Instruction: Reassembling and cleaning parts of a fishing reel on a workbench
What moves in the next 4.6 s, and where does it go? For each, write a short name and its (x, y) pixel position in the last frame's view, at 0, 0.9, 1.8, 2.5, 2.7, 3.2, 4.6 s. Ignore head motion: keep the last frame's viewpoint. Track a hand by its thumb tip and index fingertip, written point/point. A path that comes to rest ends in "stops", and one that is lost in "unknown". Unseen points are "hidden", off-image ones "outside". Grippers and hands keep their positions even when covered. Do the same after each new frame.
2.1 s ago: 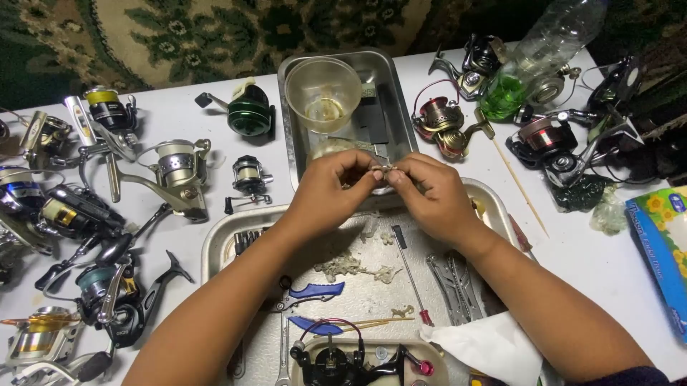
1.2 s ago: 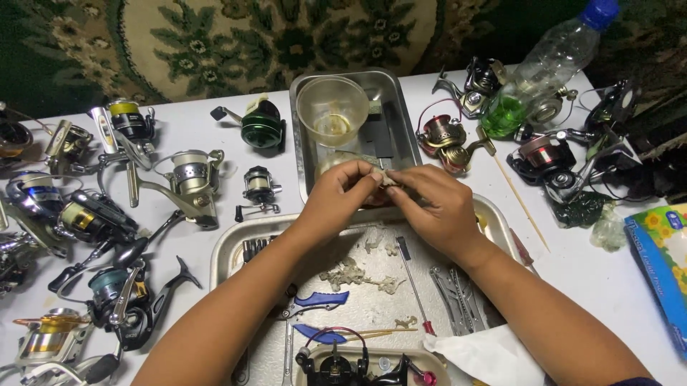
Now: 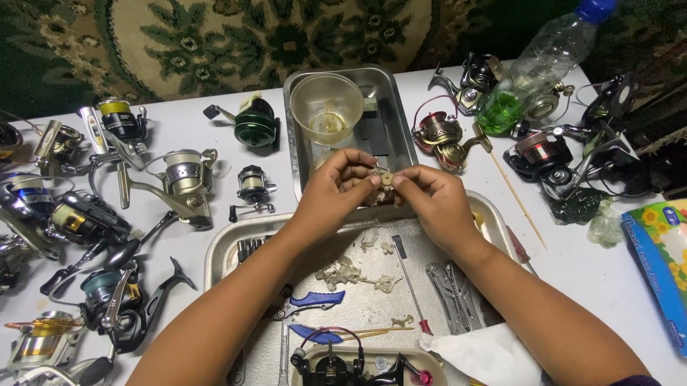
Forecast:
small round brass gear: (386, 179) (387, 183) (429, 285) (437, 282) (439, 281) stops
crumpled dirty tissue wad: (382, 191) (366, 184) (367, 181) (367, 184) (359, 180) (341, 160) (381, 239)
left hand: (375, 179)/(372, 161) (363, 172)/(357, 146) (365, 172)/(360, 146) (367, 170)/(358, 177) (356, 165)/(366, 157) (334, 150)/(341, 139) (373, 238)/(379, 235)
right hand: (395, 179)/(388, 179) (390, 195)/(389, 186) (439, 306)/(424, 287) outside/(401, 385) (445, 326)/(428, 325) (449, 280)/(438, 271) (330, 114)/(334, 115)

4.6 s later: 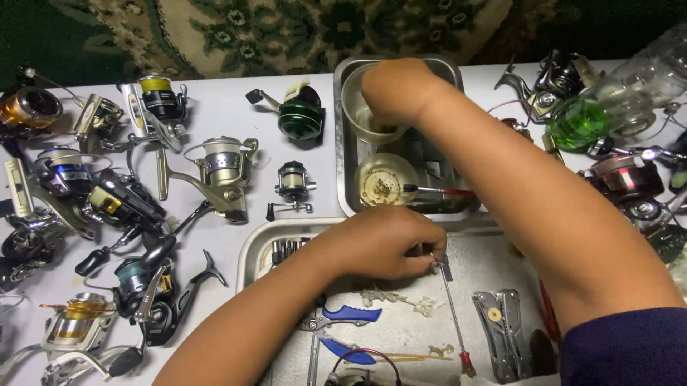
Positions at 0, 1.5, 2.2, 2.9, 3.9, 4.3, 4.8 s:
small brass reel part: hidden (436, 108) (399, 144) (389, 129) (390, 141) stops
crumpled dirty tissue wad: (432, 261) hidden (433, 310) stops
red-handled paintbrush: (440, 191) (440, 191) (440, 191) (460, 155) (448, 161) stops
left hand: (427, 263)/(433, 260) (437, 282)/(451, 280) (390, 148)/(394, 139) (388, 132)/(388, 120) (385, 145)/(389, 136) (387, 148)/(391, 141) (383, 145)/(390, 138)
right hand: (385, 110)/(388, 110) (439, 108)/(437, 105) (409, 142)/(405, 143) (461, 171)/(447, 146) (418, 155)/(416, 153) (423, 162)/(420, 163) (428, 157)/(424, 153)

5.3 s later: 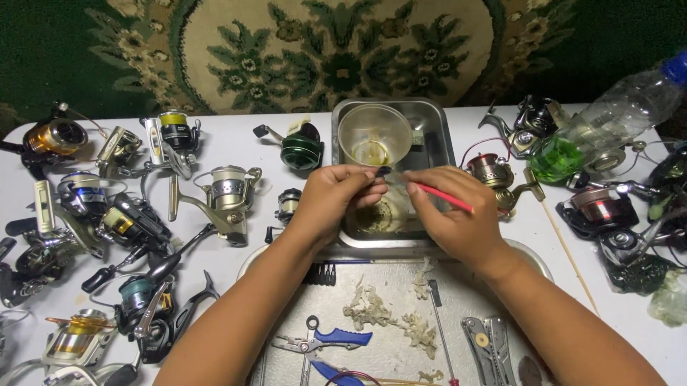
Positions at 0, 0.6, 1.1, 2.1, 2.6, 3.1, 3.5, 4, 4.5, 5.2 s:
red-handled paintbrush: (429, 191) (434, 191) (432, 197) (436, 193) (432, 196) (427, 204) (440, 190) (457, 195) (445, 198) (444, 215)
right hand: (408, 184)/(405, 178) (413, 187)/(408, 182) (410, 190)/(405, 186) (419, 185)/(415, 188) (412, 189)/(408, 189) (408, 199)/(405, 196) (422, 187)/(417, 186) (472, 202)/(466, 188) (458, 209)/(453, 194) (459, 221)/(454, 211)

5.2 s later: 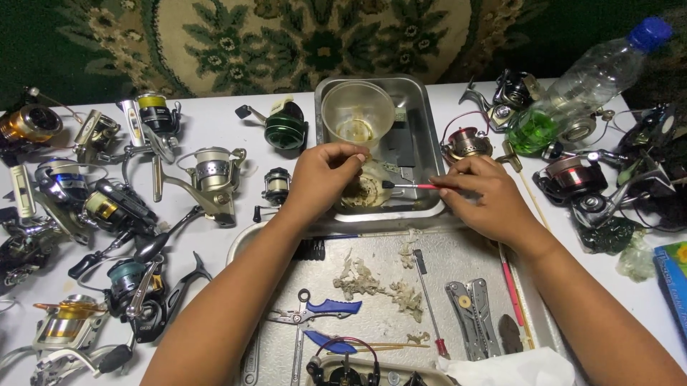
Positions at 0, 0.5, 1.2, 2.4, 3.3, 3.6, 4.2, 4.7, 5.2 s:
small brass reel part: (364, 157) (368, 161) (368, 156) (363, 152) (391, 179) (411, 194) (410, 186) (415, 193) (410, 186)
crumpled dirty tissue wad: (407, 299) (407, 299) (403, 297) hidden (413, 227) (424, 223) (426, 206) (426, 212) (430, 218)
shredded dirty tissue clump: (357, 279) (357, 279) (357, 279) (357, 279) (404, 231) (419, 250) (433, 270) stops
left hand: (359, 157)/(365, 150) (365, 162)/(369, 160) (364, 160)/(370, 152) (362, 154)/(367, 149) (385, 176)/(397, 172) (410, 202)/(416, 189) (413, 208)/(413, 180) (417, 217)/(419, 188) (413, 207)/(416, 179)
right hand: (441, 192)/(436, 182) (459, 221)/(449, 195) (405, 310)/(406, 301) (373, 293)/(372, 277) (426, 224)/(416, 214) (433, 218)/(431, 211) (438, 214)/(437, 210) (424, 218)/(426, 213) (436, 215)/(439, 211)

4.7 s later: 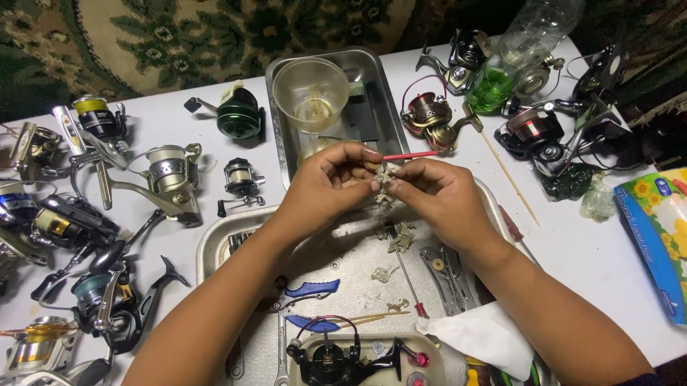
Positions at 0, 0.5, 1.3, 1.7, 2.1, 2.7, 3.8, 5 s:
left hand: (377, 189)/(376, 159) (370, 179)/(371, 151) (371, 191)/(378, 149) (361, 162)/(370, 150) (369, 184)/(373, 156) (376, 181)/(381, 152) (384, 181)/(386, 180) (379, 182)/(378, 177)
right hand: (384, 188)/(385, 183) (395, 184)/(398, 180) (392, 185)/(396, 170) (388, 182)/(382, 159) (395, 179)/(393, 166) (388, 190)/(388, 170) stops

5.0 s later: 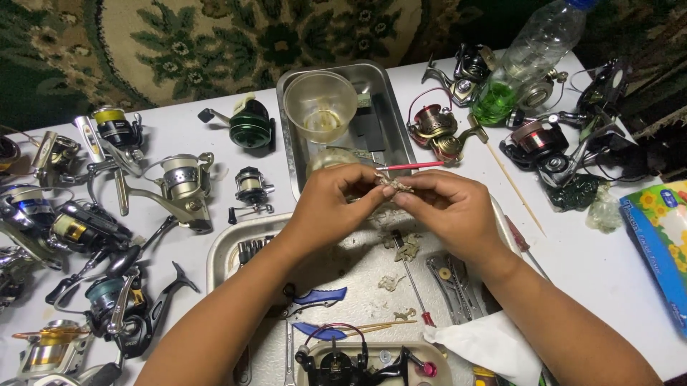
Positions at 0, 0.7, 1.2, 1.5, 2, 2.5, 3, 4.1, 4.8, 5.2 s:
crumpled dirty tissue wad: (391, 188) (393, 190) (386, 195) (382, 181) (370, 206) (361, 219) (365, 224) (369, 230) (375, 233) (374, 241)
left hand: (387, 192)/(386, 187) (386, 195)/(386, 194) (387, 199)/(388, 184) (378, 186)/(380, 175) (366, 210)/(371, 206) (357, 219)/(361, 217) (359, 223)/(365, 223) (363, 224)/(368, 224) (368, 234)/(368, 239) (367, 243)/(357, 257)
right hand: (395, 200)/(398, 185) (388, 198)/(391, 184) (395, 186)/(391, 188) (388, 191)/(380, 183) (375, 208)/(369, 205) (367, 219)/(365, 224) (367, 230)/(372, 241) (367, 229)/(384, 252) (376, 232)/(394, 252) (372, 239)/(394, 265)

